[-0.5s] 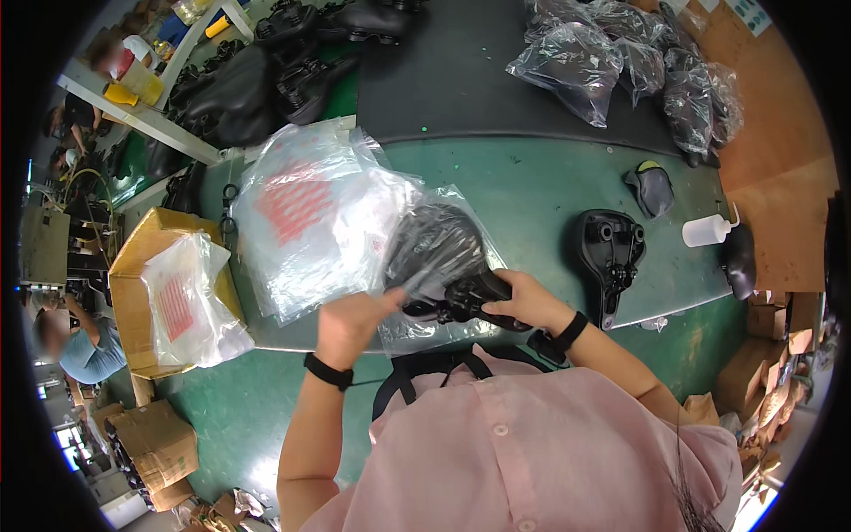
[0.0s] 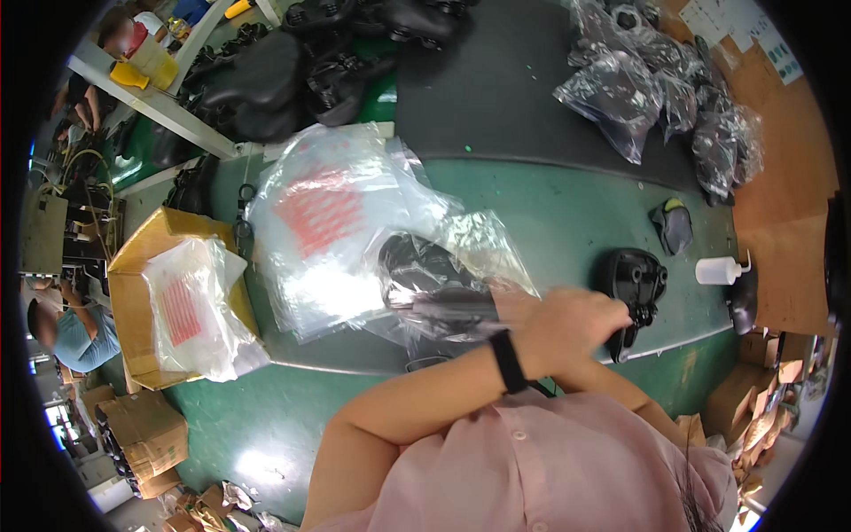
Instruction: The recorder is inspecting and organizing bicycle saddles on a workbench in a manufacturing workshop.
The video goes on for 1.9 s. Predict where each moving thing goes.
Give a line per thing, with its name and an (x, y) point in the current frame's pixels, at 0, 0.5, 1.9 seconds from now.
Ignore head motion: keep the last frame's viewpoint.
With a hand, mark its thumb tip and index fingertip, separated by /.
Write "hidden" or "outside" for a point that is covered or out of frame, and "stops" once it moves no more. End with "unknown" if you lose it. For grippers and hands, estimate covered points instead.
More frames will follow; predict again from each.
black bicycle saddle with springs: (433, 283) (682, 60) (730, 157)
clear plastic bag: (428, 283) (685, 62) (730, 159)
wide black bicycle saddle: (255, 74) (273, 74) (590, 269)
clear plastic bag: (489, 255) (489, 255) (470, 274)
left hand: (617, 330)/(619, 318) (247, 94)/(257, 114) (448, 254)/(426, 247)
right hand: (470, 287)/(476, 255) (662, 94)/(659, 89) (564, 310)/(565, 288)

